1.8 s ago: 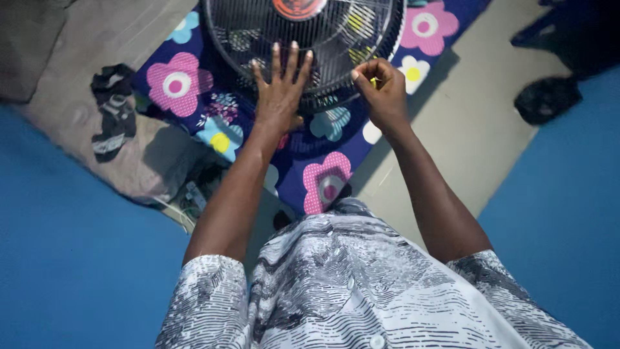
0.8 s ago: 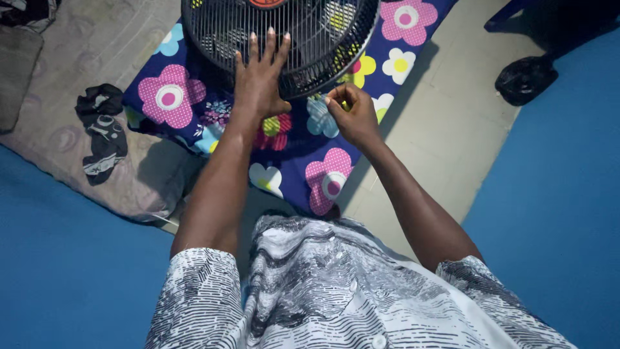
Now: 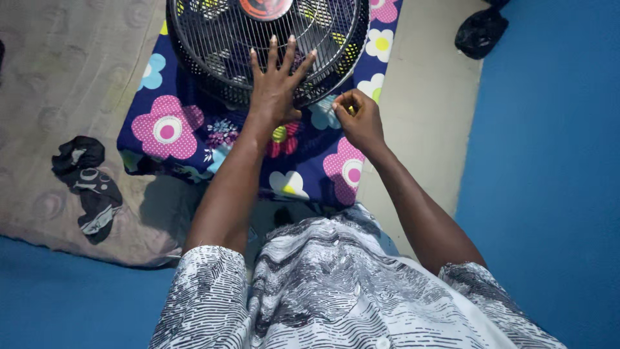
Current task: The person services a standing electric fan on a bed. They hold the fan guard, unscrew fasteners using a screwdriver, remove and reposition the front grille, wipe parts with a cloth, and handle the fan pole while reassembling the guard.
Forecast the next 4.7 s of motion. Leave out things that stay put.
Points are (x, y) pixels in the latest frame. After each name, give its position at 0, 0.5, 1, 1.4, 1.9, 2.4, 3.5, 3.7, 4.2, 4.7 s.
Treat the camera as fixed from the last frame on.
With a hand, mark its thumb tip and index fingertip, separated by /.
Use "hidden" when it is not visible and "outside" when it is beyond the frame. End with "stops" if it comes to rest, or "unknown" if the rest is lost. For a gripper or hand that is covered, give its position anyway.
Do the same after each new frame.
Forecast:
small yellow screwdriver: (350, 109) (338, 107) (335, 108) (333, 108) (337, 108) (332, 108) (322, 109) (329, 109) (322, 109) hidden
left hand: (297, 118)/(314, 53) (301, 119)/(322, 54) (303, 119)/(320, 57) (309, 114)/(316, 54) (310, 115)/(326, 52) stops
right hand: (334, 106)/(339, 106) (327, 105)/(329, 105) (324, 105)/(327, 104) (320, 104)/(323, 102) (326, 104)/(327, 103) (321, 103)/(323, 101) (319, 110)/(315, 101) (323, 108)/(321, 103) (321, 112)/(318, 103) (317, 112)/(316, 106)

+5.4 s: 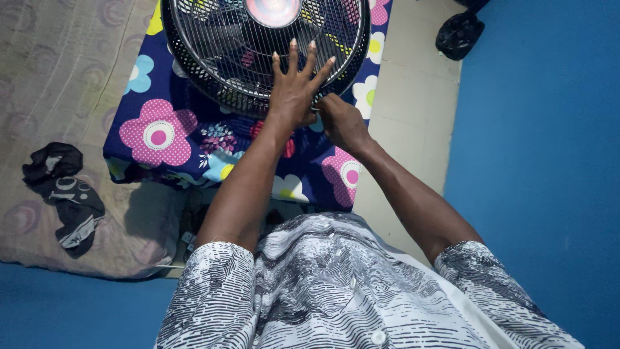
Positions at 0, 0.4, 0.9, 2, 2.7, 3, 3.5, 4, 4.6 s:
small yellow screwdriver: hidden hidden (337, 109) hidden (340, 124) (375, 105) (377, 87) (363, 87) (332, 93)
left hand: (311, 121)/(333, 58) (310, 122)/(332, 59) (310, 121)/(333, 58) (312, 112)/(334, 49) (311, 110)/(334, 45) (310, 111)/(329, 48) (303, 111)/(331, 55) (305, 116)/(331, 49) (297, 112)/(320, 46)
right hand: (320, 112)/(318, 105) (321, 113)/(319, 106) (332, 109)/(332, 103) (320, 122)/(315, 113) (331, 121)/(333, 117) (358, 103)/(360, 100) (359, 80)/(362, 79) (346, 82)/(348, 84) (322, 89)/(325, 85)

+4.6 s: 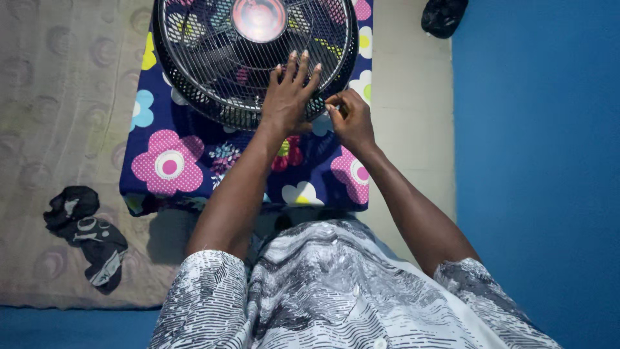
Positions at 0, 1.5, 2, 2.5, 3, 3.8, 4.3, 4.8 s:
small yellow screwdriver: (339, 109) (323, 117) (325, 117) (325, 118) (327, 118) (328, 119) (353, 108) (343, 99)
right hand: (328, 106)/(330, 103) (322, 118)/(318, 111) (319, 118)/(318, 114) (318, 115)/(320, 113) (323, 118)/(323, 112) (324, 118)/(327, 110) (340, 105)/(348, 102) (334, 101)/(336, 100)

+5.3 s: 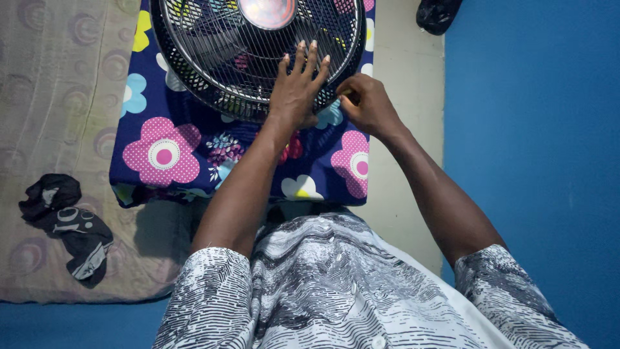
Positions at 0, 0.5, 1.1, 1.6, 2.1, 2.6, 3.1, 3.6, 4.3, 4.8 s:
right hand: (343, 99)/(340, 93) (344, 99)/(339, 95) (342, 101)/(336, 95) (341, 104)/(336, 98) (339, 107)/(333, 98) (340, 113)/(333, 103) (339, 112)/(333, 103) (338, 112)/(335, 103) (332, 102)/(335, 97) (337, 103)/(336, 93)

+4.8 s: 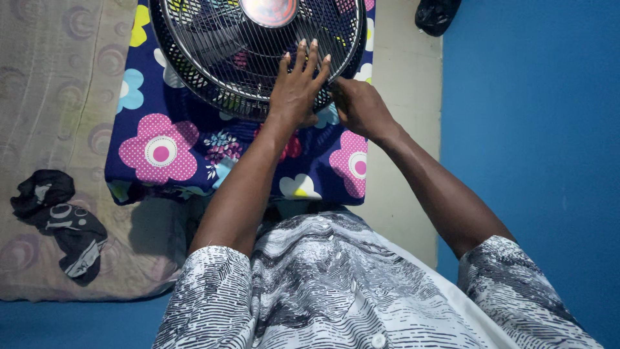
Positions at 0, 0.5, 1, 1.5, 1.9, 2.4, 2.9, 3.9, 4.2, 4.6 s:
right hand: (337, 100)/(337, 90) (339, 102)/(337, 95) (339, 101)/(339, 96) (340, 102)/(339, 99) (338, 98)/(341, 97) (335, 98)/(340, 98) (332, 97)/(343, 101) (334, 97)/(334, 86) (328, 102)/(330, 81) (329, 96)/(334, 87)

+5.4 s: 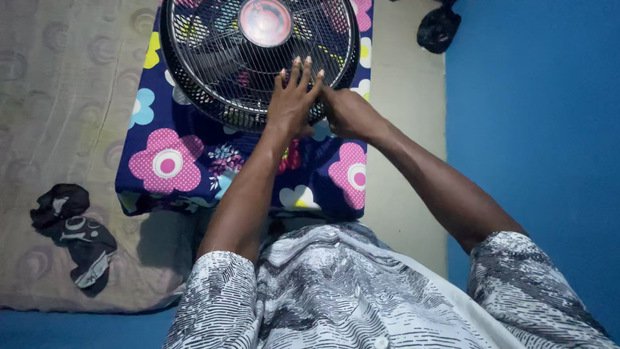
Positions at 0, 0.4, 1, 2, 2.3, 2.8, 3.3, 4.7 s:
left hand: (307, 136)/(322, 72) (313, 131)/(328, 69) (313, 132)/(328, 70) (310, 131)/(324, 66) (309, 129)/(324, 67) (309, 128)/(324, 65) (308, 126)/(324, 66) (310, 122)/(323, 59)
right hand: (329, 112)/(321, 96) (333, 110)/(330, 95) (335, 105)/(333, 90) (331, 105)/(335, 93) (336, 105)/(332, 101) (333, 105)/(325, 89) (328, 101)/(336, 96) (333, 94)/(334, 81)

